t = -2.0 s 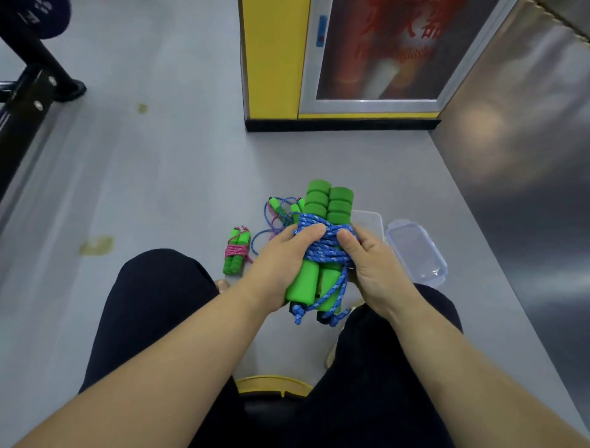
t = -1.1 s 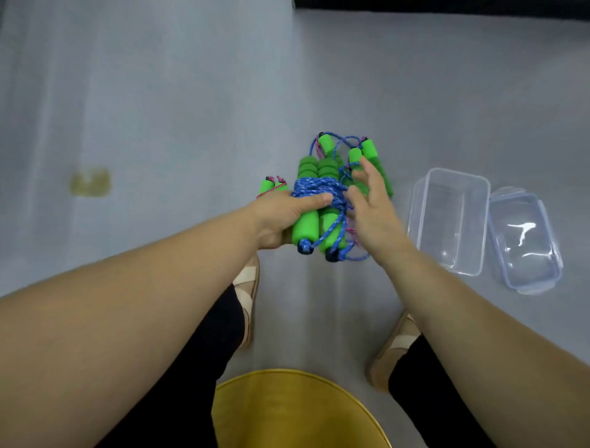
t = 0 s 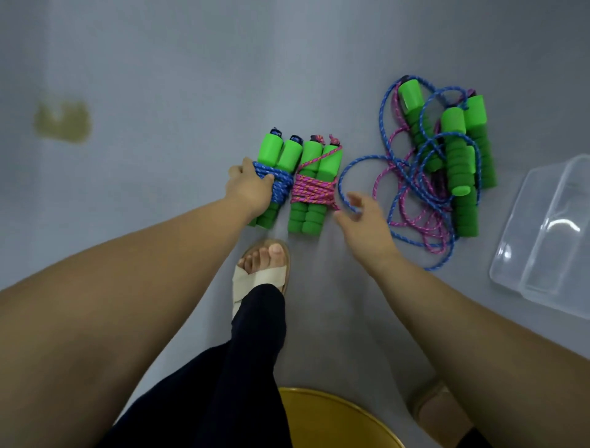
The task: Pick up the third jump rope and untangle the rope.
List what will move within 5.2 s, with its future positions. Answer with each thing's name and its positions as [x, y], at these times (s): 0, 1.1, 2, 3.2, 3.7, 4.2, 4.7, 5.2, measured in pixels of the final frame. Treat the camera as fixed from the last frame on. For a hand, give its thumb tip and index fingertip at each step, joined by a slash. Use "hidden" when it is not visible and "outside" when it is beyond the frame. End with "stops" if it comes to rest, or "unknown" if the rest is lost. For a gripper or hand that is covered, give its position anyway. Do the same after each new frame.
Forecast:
blue jump rope with green handles: [452, 166] outside hidden hidden hidden hidden hidden hidden
left hand: [268, 173]/[249, 163] outside unknown
right hand: [336, 211]/[347, 193] outside unknown

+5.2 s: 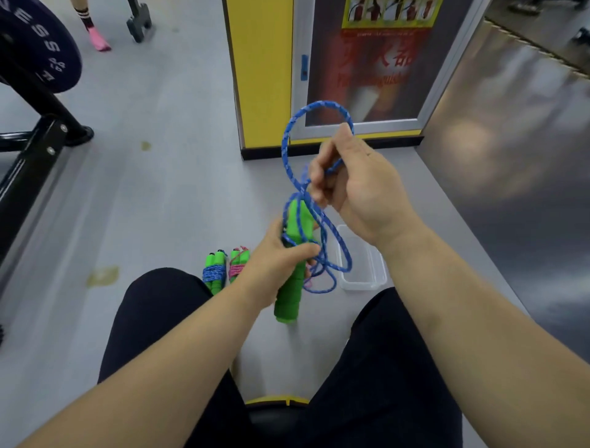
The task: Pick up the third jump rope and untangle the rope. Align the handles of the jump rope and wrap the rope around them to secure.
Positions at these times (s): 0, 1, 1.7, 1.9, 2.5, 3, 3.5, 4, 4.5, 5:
blue jump rope with green handles: [297, 254] [257, 252] [322, 291] [299, 284] [301, 299] [308, 305] [302, 286] [306, 296] [307, 296] [288, 272]
left hand: [319, 248]/[312, 218] [263, 212]/[262, 228] [341, 281]/[325, 247] [311, 252]/[302, 249] [292, 303]/[281, 308] [300, 319]/[291, 304] [290, 261]/[301, 275] [307, 273]/[313, 273] [311, 281]/[318, 282] [298, 274]/[310, 276]
right hand: [336, 125]/[321, 161] [326, 245]/[324, 266] [361, 172]/[346, 181] [314, 251]/[313, 253] [354, 262]/[342, 272] [311, 278]/[311, 284] [325, 258]/[307, 269] [314, 272]/[295, 271] [316, 268]/[296, 272] [335, 254]/[328, 253]

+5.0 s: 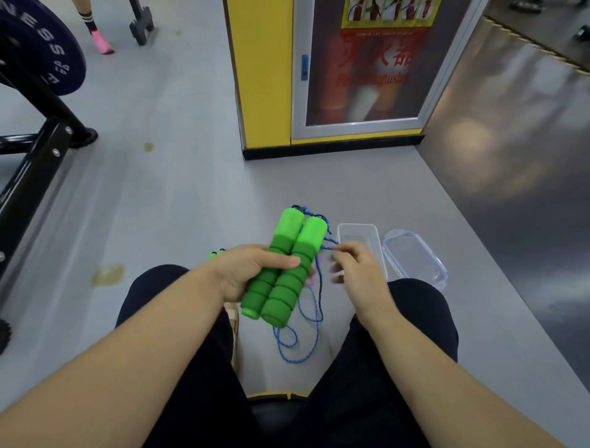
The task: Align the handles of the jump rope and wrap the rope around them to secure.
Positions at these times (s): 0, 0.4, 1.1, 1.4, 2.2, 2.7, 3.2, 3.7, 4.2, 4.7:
blue jump rope with green handles: [288, 266] [276, 189] [299, 174] [273, 195] [289, 244] [303, 261] [301, 228] [295, 227] [284, 215] [315, 216]
left hand: [297, 267]/[309, 269] [284, 181]/[310, 192] [315, 172]/[335, 186] [284, 194]/[309, 199] [297, 254]/[307, 247] [313, 270]/[319, 273] [309, 252]/[316, 251] [260, 225]/[268, 224] [286, 235]/[289, 237] [316, 236]/[325, 240]
right hand: [334, 249]/[327, 248] [323, 217]/[320, 213] [327, 184]/[333, 147] [332, 185]/[316, 193] [312, 217]/[299, 232] [306, 236]/[304, 241] [344, 225]/[324, 234] [296, 236]/[312, 239] [344, 280]/[342, 273] [326, 223]/[314, 225]

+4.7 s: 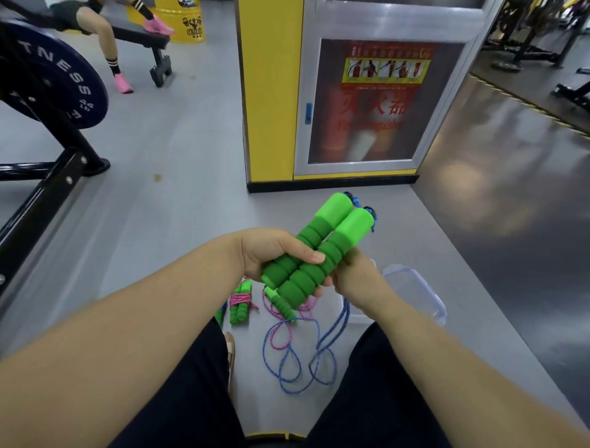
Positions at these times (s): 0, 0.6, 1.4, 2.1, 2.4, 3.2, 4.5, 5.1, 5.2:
blue jump rope with green handles: [319, 250] [323, 281] [294, 227] [343, 250] [327, 253] [293, 230] [289, 202] [328, 272] [337, 283]
left hand: [321, 270]/[328, 274] [299, 265]/[308, 264] [298, 247]/[301, 223] [329, 247]/[353, 216] [322, 267]/[340, 224] [266, 227]/[271, 223] [292, 227]/[292, 225] [310, 267]/[303, 264] [330, 286]/[316, 271]
right hand: [329, 257]/[318, 259] [325, 262]/[320, 258] [335, 282]/[332, 297] [350, 213]/[342, 220] [333, 270]/[337, 279] [293, 251]/[312, 267] [308, 267]/[303, 264] [307, 247]/[305, 242] [322, 245]/[319, 243]

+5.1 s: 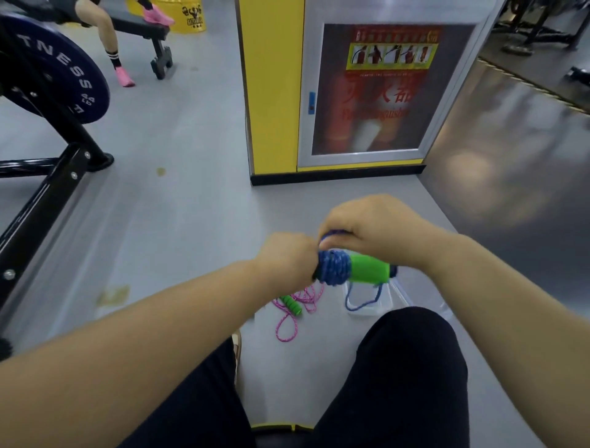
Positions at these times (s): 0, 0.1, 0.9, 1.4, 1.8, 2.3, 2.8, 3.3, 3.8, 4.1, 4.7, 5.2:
blue jump rope with green handles: [333, 266] [342, 277] [341, 233] [308, 216] [319, 260] [350, 264] [316, 248] [361, 297] [348, 313] [333, 289] [314, 287] [327, 291]
left hand: [314, 261]/[307, 258] [335, 280]/[320, 265] [342, 283]/[339, 269] [307, 252]/[300, 244] [273, 248]/[286, 247] [324, 277]/[339, 237] [301, 271]/[301, 253] [325, 289]/[343, 265] [323, 273]/[339, 266] [339, 269]/[337, 270] [328, 287]/[323, 262] [330, 288]/[338, 272]
right hand: [311, 241]/[309, 236] [326, 239]/[323, 237] [349, 236]/[340, 252] [331, 271]/[326, 279] [329, 245]/[331, 239] [362, 296]/[358, 277] [320, 296]/[336, 299] [341, 264]/[339, 265] [332, 281]/[322, 279] [332, 257]/[337, 258] [358, 257]/[360, 281] [361, 264]/[359, 263]

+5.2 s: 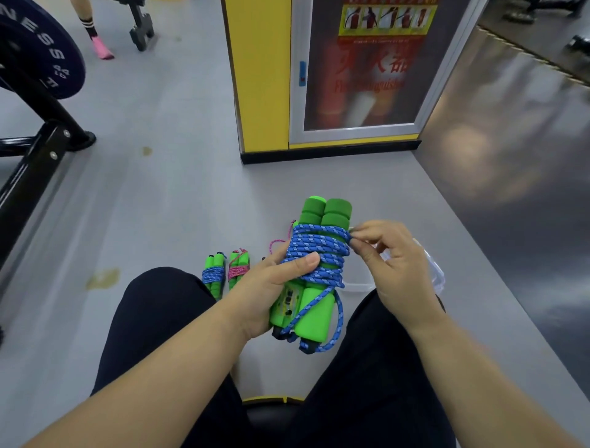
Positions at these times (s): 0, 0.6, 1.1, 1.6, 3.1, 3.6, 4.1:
blue jump rope with green handles: [315, 265] [308, 268] [314, 271] [322, 276] [316, 277] stops
left hand: [318, 262]/[328, 246] [318, 262]/[317, 251] [331, 251]/[323, 252] [337, 258]/[325, 248] [327, 252]/[332, 233] [322, 241]/[327, 235] [328, 242]/[332, 232]
right hand: [351, 237]/[349, 236] [334, 248]/[330, 239] [342, 255]/[338, 253] [350, 252]/[344, 250] [334, 246]/[331, 248] [336, 243]/[335, 232] [340, 249]/[334, 247]

